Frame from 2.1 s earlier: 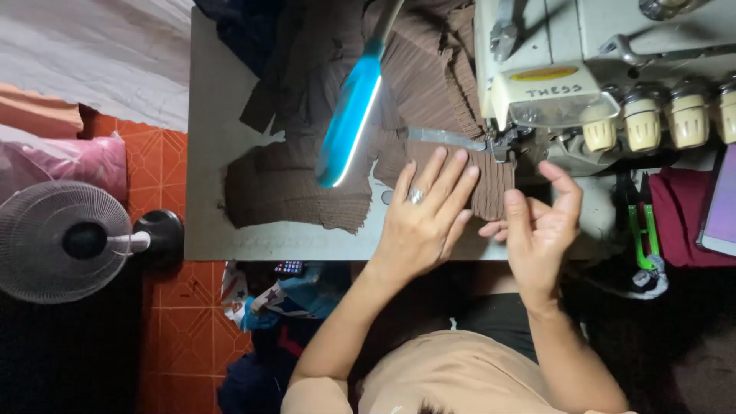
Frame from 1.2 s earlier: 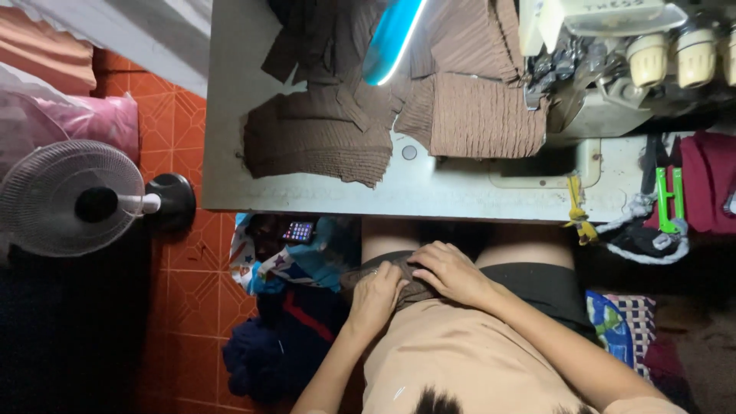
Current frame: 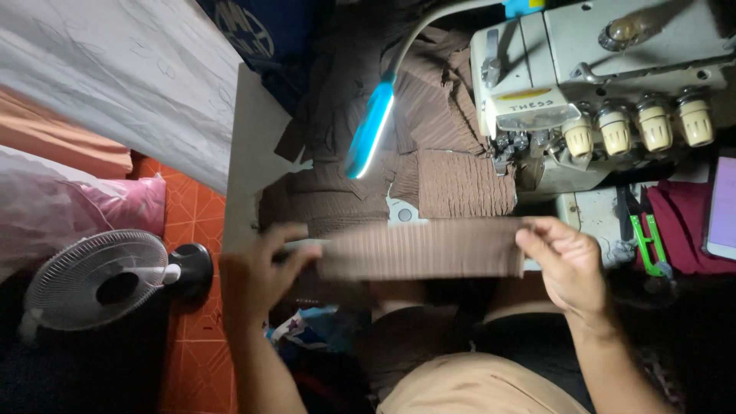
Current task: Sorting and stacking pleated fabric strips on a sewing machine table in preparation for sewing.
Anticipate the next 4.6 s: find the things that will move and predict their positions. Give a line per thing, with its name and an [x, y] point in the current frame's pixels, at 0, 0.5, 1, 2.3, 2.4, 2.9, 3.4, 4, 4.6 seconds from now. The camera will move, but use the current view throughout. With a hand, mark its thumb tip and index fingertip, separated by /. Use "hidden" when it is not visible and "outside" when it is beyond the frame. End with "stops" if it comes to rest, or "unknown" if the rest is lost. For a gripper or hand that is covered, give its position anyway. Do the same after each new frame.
brown pleated fabric strip: [416, 250] [460, 207] [473, 200] [444, 178] [437, 170] [440, 158] stops
brown smocked fabric piece: hidden hidden hidden hidden hidden hidden [322, 200] [329, 157] [466, 196]
left hand: [316, 248]/[301, 232] [499, 180]/[495, 178] [495, 167]/[488, 169] [469, 213]/[489, 188] [466, 202]/[486, 177] [395, 192]/[385, 196] [328, 167]/[313, 157] [309, 133]/[302, 146] [464, 216]/[474, 199]
right hand: [522, 242]/[518, 225] [537, 210]/[512, 216] [528, 218]/[504, 224] [508, 192]/[510, 223] [510, 182]/[517, 219] [520, 220]/[519, 257] [500, 240]/[498, 263] [438, 264]/[445, 293] [460, 268]/[469, 293]

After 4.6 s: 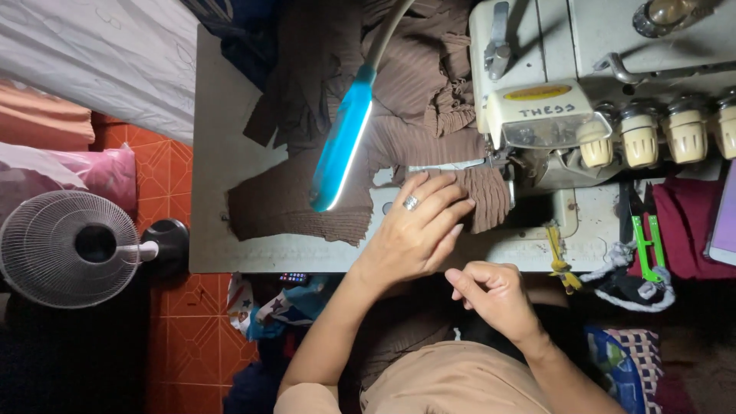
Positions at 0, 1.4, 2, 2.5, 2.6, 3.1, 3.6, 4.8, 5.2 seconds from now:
brown smocked fabric piece: [460, 195] [456, 178] [456, 178] [456, 178] [456, 178] [456, 178] [456, 178] hidden hidden
brown pleated fabric strip: hidden [402, 325] [402, 327] [417, 326] [416, 336] [414, 333] [353, 223] [453, 199] [457, 220]
left hand: [458, 226]/[470, 206] [377, 317]/[372, 322] [396, 326]/[392, 330] [384, 365]/[370, 342] [359, 372]/[329, 365] [330, 375]/[307, 384] [152, 224]/[157, 239] [488, 166]/[479, 164] [479, 189]/[467, 184]
right hand: [450, 274]/[459, 300] [420, 320]/[415, 300] [400, 348]/[384, 300] [473, 315]/[470, 311] [494, 318]/[496, 322] [502, 300]/[500, 293] [526, 232]/[524, 216] [497, 216]/[487, 230] [495, 244]/[492, 253]

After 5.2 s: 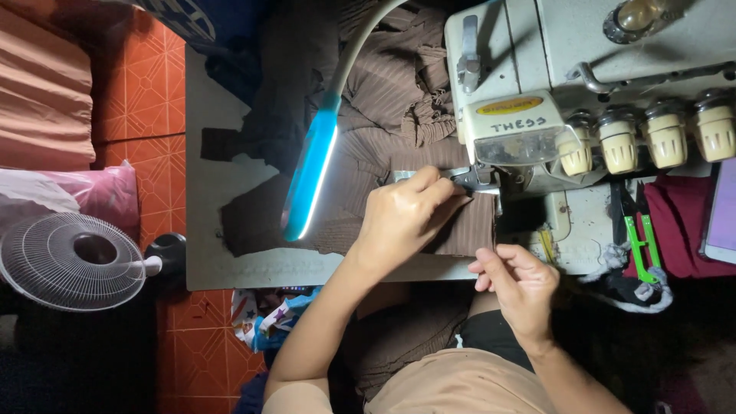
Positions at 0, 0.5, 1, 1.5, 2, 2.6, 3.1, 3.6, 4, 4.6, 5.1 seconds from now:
brown pleated fabric strip: [443, 228] [440, 203] [430, 153] [428, 151] [428, 151] [428, 151] [428, 151] [428, 151] hidden hidden hidden
brown smocked fabric piece: hidden hidden hidden hidden hidden [306, 209] [314, 197] [359, 219] [450, 203] [474, 275] [451, 300]
left hand: [460, 198]/[448, 194] [456, 167]/[436, 166] [420, 123]/[410, 126] [380, 206]/[355, 178] [308, 122]/[307, 109] [244, 177]/[255, 179] [275, 179]/[276, 182] [281, 218]/[280, 207] [459, 242]/[475, 215] [381, 190]/[385, 170] [395, 245]/[367, 247]
right hand: [482, 251]/[480, 260] [494, 217]/[499, 232] [496, 209]/[507, 257] [427, 293]/[455, 318] [440, 300]/[463, 330] [376, 305]/[370, 271] [369, 265]/[361, 245] [391, 258]/[385, 247] [478, 216]/[472, 212] [501, 292]/[498, 299] [477, 317]/[483, 330]

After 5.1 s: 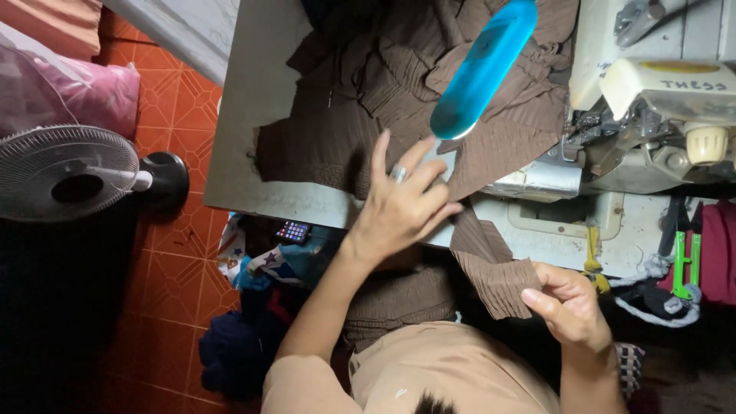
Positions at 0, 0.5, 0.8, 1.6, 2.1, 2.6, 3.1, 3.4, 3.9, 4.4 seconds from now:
brown smocked fabric piece: [489, 274] [487, 322] [487, 335] [538, 284] [506, 166] stops
brown pleated fabric strip: hidden hidden hidden hidden hidden hidden [423, 296] [408, 306] [448, 285] [470, 285]
left hand: [465, 203]/[434, 198] [443, 167]/[442, 129] [452, 120]/[448, 116] [498, 316]/[535, 234] [426, 97]/[440, 74] [543, 204]/[571, 167] [411, 314]/[397, 310] [405, 302]/[399, 303] [403, 309]/[404, 306] [449, 319]/[439, 291]
right hand: [528, 292]/[529, 307] [536, 337]/[522, 337] [563, 345]/[533, 337] [592, 296]/[552, 278] [558, 193]/[575, 188] [567, 201]/[612, 170] [457, 294]/[454, 288] [412, 310]/[412, 293] [515, 281]/[503, 270] [519, 282]/[515, 273]

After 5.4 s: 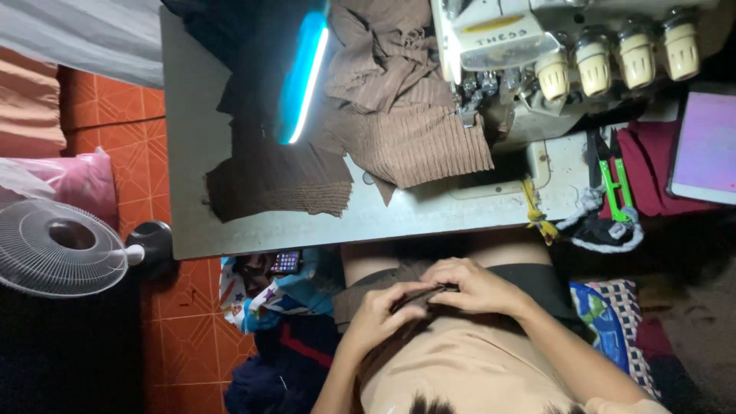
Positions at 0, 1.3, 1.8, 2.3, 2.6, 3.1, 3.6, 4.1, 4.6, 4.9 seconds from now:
brown pleated fabric strip: [416, 299] [361, 176] [424, 181] [433, 158] [438, 154] [436, 163] [430, 160] [413, 136] [404, 112] [336, 85]
left hand: [424, 312]/[426, 286] [310, 167]/[273, 137] [468, 165]/[461, 159] [451, 124]/[444, 130] [458, 124]/[446, 129] [450, 130]/[440, 127] [446, 119]/[434, 122] [446, 154]/[454, 138] [436, 188]/[379, 87] [185, 73]/[195, 82]
right hand: [428, 301]/[423, 292] [477, 196]/[474, 170] [507, 165]/[472, 186] [519, 155]/[479, 172] [512, 159]/[479, 177] [465, 181]/[464, 194] [474, 171]/[470, 187] [477, 140]/[479, 173] [470, 206]/[474, 240] [473, 211]/[476, 243]

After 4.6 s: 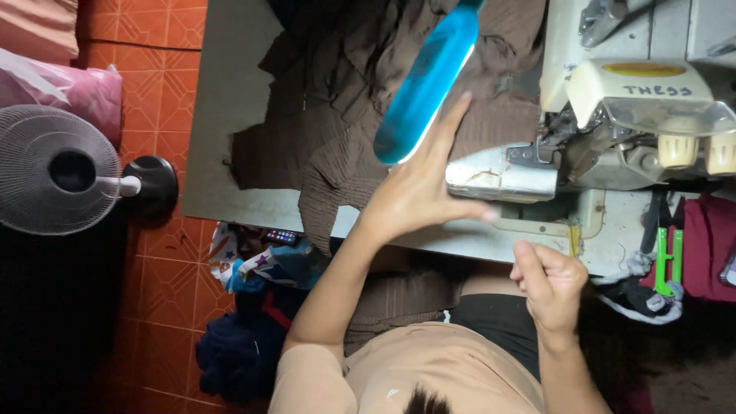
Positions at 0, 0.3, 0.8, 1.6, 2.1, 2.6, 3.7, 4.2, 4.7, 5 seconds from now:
brown pleated fabric strip: [477, 127] [417, 80] [487, 114] stops
brown smocked fabric piece: hidden hidden hidden [301, 168] [260, 145] [292, 176] [496, 197] [485, 180] [491, 173] [491, 173]
stack of brown smocked fabric pieces: [293, 159] [293, 159] [312, 175] [289, 189] [250, 155] [274, 181] [282, 183] stops
left hand: [499, 222]/[466, 95] [249, 23]/[258, 37] [361, 176]/[356, 155] [280, 160]/[242, 158] [251, 190]/[283, 169] [317, 212]/[314, 213] [533, 181]/[517, 180] [493, 196]/[496, 156] [410, 329]/[408, 305] [418, 298]/[410, 291]
right hand: [521, 244]/[515, 280] [522, 250]/[516, 283] [505, 263]/[503, 293] [438, 272]/[443, 300] [443, 272]/[450, 298] [436, 276]/[443, 302] [480, 269]/[485, 294] [477, 275]/[482, 300] [448, 290]/[446, 286] [427, 290]/[422, 275]

